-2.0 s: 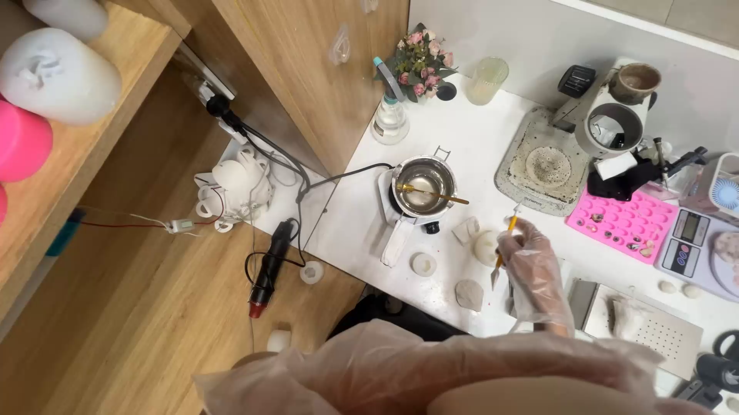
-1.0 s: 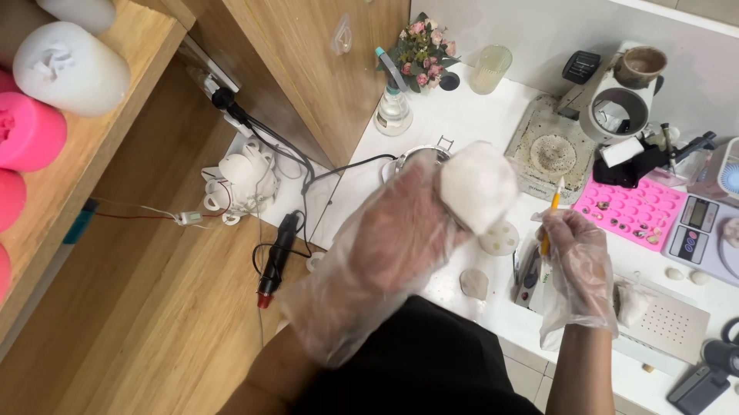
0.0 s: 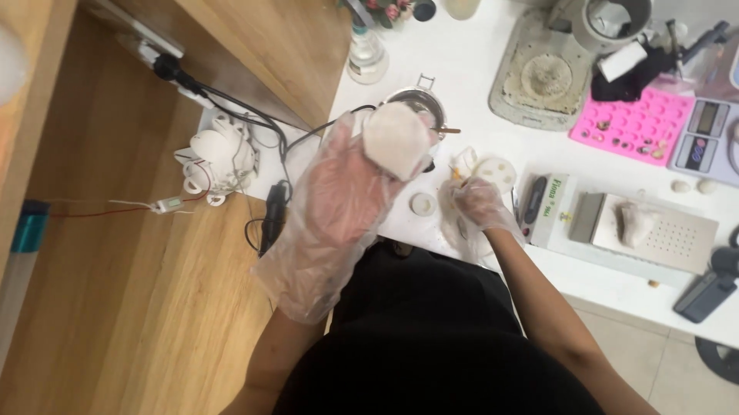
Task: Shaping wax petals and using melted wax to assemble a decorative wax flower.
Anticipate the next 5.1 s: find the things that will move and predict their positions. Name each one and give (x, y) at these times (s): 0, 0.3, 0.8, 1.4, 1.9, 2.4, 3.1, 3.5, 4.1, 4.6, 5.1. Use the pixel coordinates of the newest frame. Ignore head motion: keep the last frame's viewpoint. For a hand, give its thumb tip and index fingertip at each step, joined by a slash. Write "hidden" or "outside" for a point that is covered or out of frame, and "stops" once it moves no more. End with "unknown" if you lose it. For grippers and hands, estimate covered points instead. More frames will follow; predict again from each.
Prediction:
yellow sculpting tool with white tips: (455, 182) (438, 190) stops
white silicone petal mold base: (396, 139) (398, 146) (400, 135) (428, 133) (428, 145) (437, 145) (438, 150) (441, 152) (448, 170) (435, 141) (420, 147)
white silicone petal mold top: (473, 234) (473, 234) (475, 223) (485, 132) (420, 139) (432, 139) (434, 144) (437, 148) (444, 168) (434, 145) (418, 147)
thin white wax petal: (396, 139) (398, 146) (400, 135) (428, 133) hidden hidden hidden hidden hidden hidden hidden
left hand: (337, 111)/(406, 109) (347, 120)/(408, 118) (348, 109)/(410, 111) (389, 116)/(419, 105) (413, 140)/(431, 121) (411, 158)/(432, 132) (426, 159)/(435, 130) (421, 148)/(443, 134) (453, 169)/(468, 143) (433, 145)/(445, 111) (422, 145)/(435, 127)
right hand: (455, 186)/(466, 196) (575, 189)/(586, 185) (477, 214)/(487, 212) (500, 140)/(512, 135) (444, 117)/(461, 113) (442, 132)/(435, 131) (432, 149)/(424, 103) (439, 150)/(436, 137) (452, 154)/(444, 143) (447, 148)/(452, 128) (409, 152)/(413, 149)

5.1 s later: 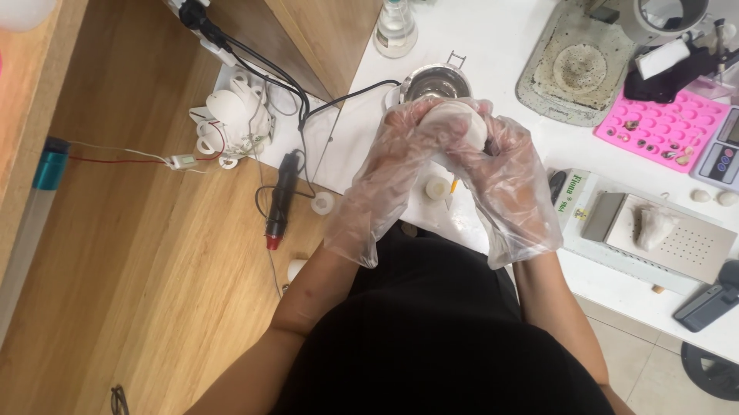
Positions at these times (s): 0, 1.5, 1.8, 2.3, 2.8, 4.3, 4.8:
white silicone petal mold base: (453, 129) (439, 107) (445, 105) (443, 102) (452, 106) (477, 120) (469, 122)
white silicone petal mold top: (453, 128) (439, 103) (445, 101) (443, 99) (452, 102) (477, 116) (469, 118)
left hand: (457, 127)/(470, 110) (427, 90)/(452, 84) (427, 94)/(451, 80) (435, 89)/(438, 102) (440, 93)/(455, 91) (479, 109)/(480, 102) (476, 109)/(477, 114)
right hand: (441, 133)/(445, 131) (435, 120)/(443, 120) (441, 115)/(444, 119) (425, 123)/(431, 137) (432, 123)/(437, 135) (511, 104)/(497, 135) (476, 137)/(481, 106)

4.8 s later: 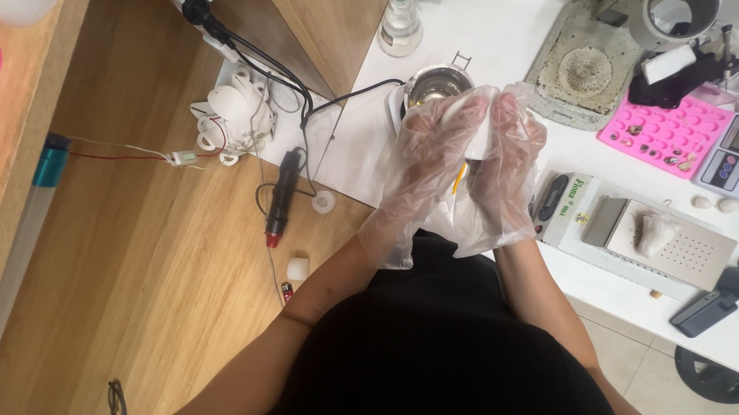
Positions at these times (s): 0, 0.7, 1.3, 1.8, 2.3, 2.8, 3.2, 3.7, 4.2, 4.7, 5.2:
white silicone petal mold base: (476, 123) (480, 115) (486, 115) (476, 126) (460, 138) (447, 118) (456, 120) (454, 119) (460, 116) (461, 117) (474, 116)
white silicone petal mold top: (476, 120) (478, 112) (484, 112) (473, 124) (457, 138) (442, 117) (445, 120) (501, 101) (606, 113) (629, 112) (598, 124)
thin white wax petal: hidden hidden hidden hidden hidden hidden hidden (454, 119) (460, 116) (461, 117) (474, 116)
left hand: (485, 111)/(484, 116) (481, 118)/(482, 131) (474, 108)/(485, 131) (464, 108)/(468, 125) (450, 123)/(473, 98) (394, 83)/(472, 71) (410, 90)/(468, 81) (410, 83)/(473, 72) (414, 77)/(483, 65) (416, 74)/(489, 62) (427, 77)/(496, 70)
right hand: (482, 138)/(488, 108) (481, 133)/(511, 113) (508, 143)/(519, 94) (498, 130)/(500, 97) (486, 141)/(486, 107) (485, 89)/(472, 114) (446, 139)/(500, 83) (502, 107)/(525, 73) (680, 100)/(613, 89) (687, 109)/(619, 94) (640, 109)/(591, 108)

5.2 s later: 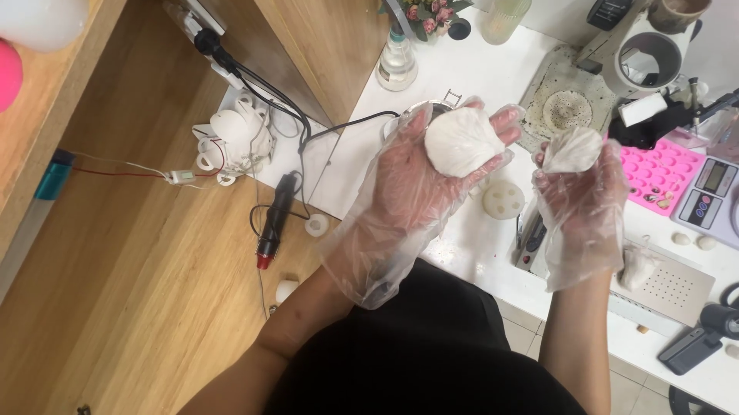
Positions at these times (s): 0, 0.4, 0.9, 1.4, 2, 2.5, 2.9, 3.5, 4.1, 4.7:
yellow sculpting tool with white tips: (448, 201) (448, 201) (448, 201) (455, 197) (431, 225) (541, 171) (550, 172) (553, 171) (532, 168) (538, 169)
white silicone petal mold base: (463, 142) (427, 146) (397, 152) (412, 159) (419, 147) (441, 155) (446, 159) (451, 163) stops
white silicone petal mold top: (573, 150) (549, 176) (538, 181) (538, 181) (538, 181) (538, 181) (538, 181) (538, 181) hidden hidden
thin white wax petal: (463, 142) (427, 146) (397, 152) (412, 159) (419, 147) (441, 155) (446, 159) (452, 162) stops
left hand: (420, 106)/(482, 101) (388, 119)/(440, 118) (360, 134)/(405, 123) (377, 138)/(413, 129) (375, 117)/(430, 104) (395, 116)/(461, 109) (405, 118)/(471, 118) (415, 124)/(477, 124) (420, 123)/(485, 129) (418, 123)/(481, 129)
right hand: (616, 139)/(572, 138) (545, 172)/(538, 174) (494, 182)/(495, 192) (450, 204)/(461, 212) (497, 206)/(495, 216) (579, 151)/(574, 165) (578, 153)/(577, 167) (555, 156)/(562, 166) (540, 149)/(546, 157) (551, 148)/(555, 159)

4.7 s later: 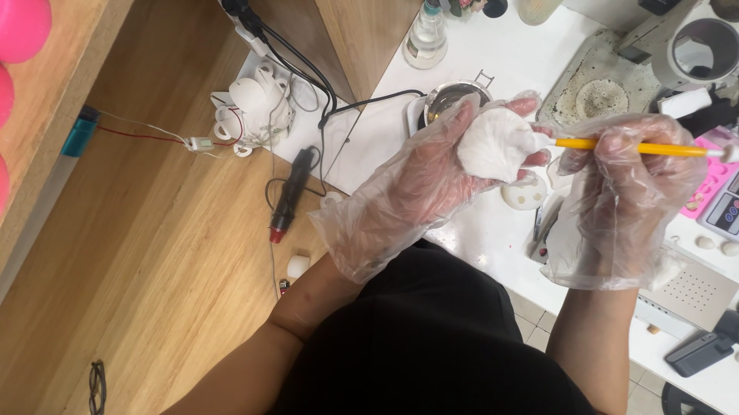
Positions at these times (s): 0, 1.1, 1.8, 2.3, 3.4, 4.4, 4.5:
yellow sculpting tool with white tips: (629, 148) (620, 146) (606, 141) (603, 131) (597, 125) (571, 120) (570, 119)
white silicone petal mold base: (494, 145) (496, 141) (499, 151) (500, 158) (497, 167) (495, 177) (494, 176)
thin white wax petal: (498, 144) (499, 140) (501, 150) (501, 156) (499, 165) (497, 175) (495, 174)
left hand: (463, 96)/(528, 109) (463, 95)/(529, 104) (471, 97)/(533, 122) (476, 96)/(538, 131) (484, 103)/(538, 150) (489, 108)/(543, 163) (485, 106)/(542, 168)
right hand: (608, 133)/(609, 146) (602, 133)/(601, 146) (588, 132)/(588, 139) (579, 129)/(580, 133) (572, 120)/(572, 125) (550, 132)/(558, 123) (547, 137)/(556, 127)

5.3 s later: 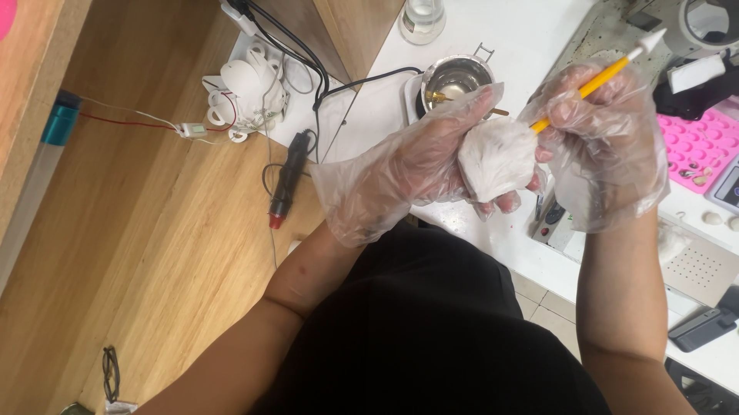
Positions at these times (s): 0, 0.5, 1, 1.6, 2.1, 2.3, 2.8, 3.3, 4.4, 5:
yellow sculpting tool with white tips: (580, 93) (591, 91) (638, 40) (622, 123) (599, 126) (580, 123) (555, 129) (555, 131) (544, 127) (596, 98)
white silicone petal mold base: (498, 159) (500, 154) (485, 132) (466, 105) (468, 106) (476, 110) (462, 101) (468, 99) (470, 109) (419, 113)
thin white wax petal: (499, 157) (502, 152) (485, 132) (466, 105) (468, 106) (478, 110) (462, 101) (469, 99) (477, 112) (571, 100)
left hand: (486, 83)/(546, 145) (486, 75)/(549, 146) (462, 68)/(531, 114) (431, 62)/(499, 62) (434, 61)/(504, 63) (440, 65)/(508, 71) (422, 66)/(482, 57) (421, 63)/(484, 49) (469, 86)/(495, 66) (442, 104)/(443, 79)
right hand: (554, 112)/(561, 102) (566, 98)/(575, 96) (625, 49)/(628, 64) (598, 102)/(596, 124) (572, 109)/(566, 131) (562, 112)/(555, 133) (548, 114)/(533, 125) (529, 118)/(524, 124) (508, 114)/(517, 120) (566, 85)/(573, 98)

